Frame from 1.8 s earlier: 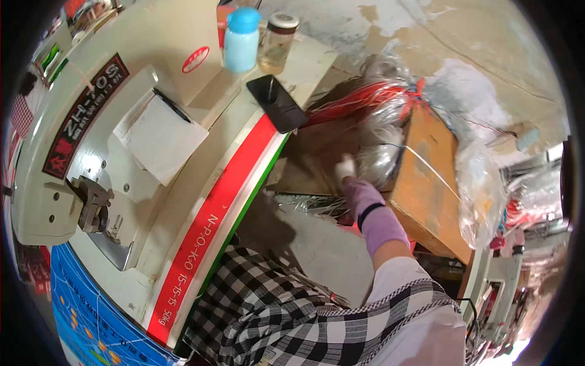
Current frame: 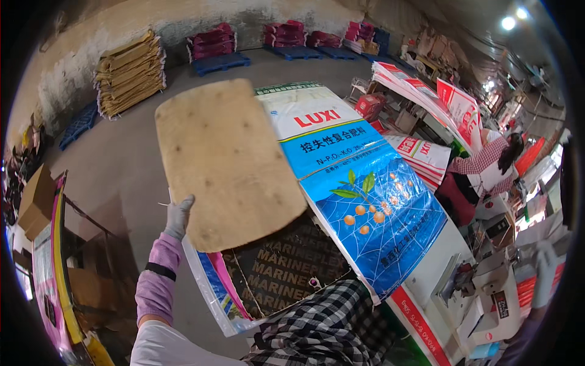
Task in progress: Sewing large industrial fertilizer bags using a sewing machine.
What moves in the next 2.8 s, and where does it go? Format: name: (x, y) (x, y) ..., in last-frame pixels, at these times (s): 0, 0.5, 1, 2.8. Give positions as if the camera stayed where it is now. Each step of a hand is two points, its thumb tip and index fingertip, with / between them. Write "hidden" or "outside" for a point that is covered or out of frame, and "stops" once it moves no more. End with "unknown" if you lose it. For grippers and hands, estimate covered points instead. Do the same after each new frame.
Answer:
left hand: (193, 197)/(195, 191) (197, 193)/(196, 190) (251, 224)/(244, 220) (142, 359)/(141, 362)
right hand: (539, 241)/(537, 235) (493, 312)/(491, 309) (381, 320)/(384, 300) (355, 341)/(356, 342)

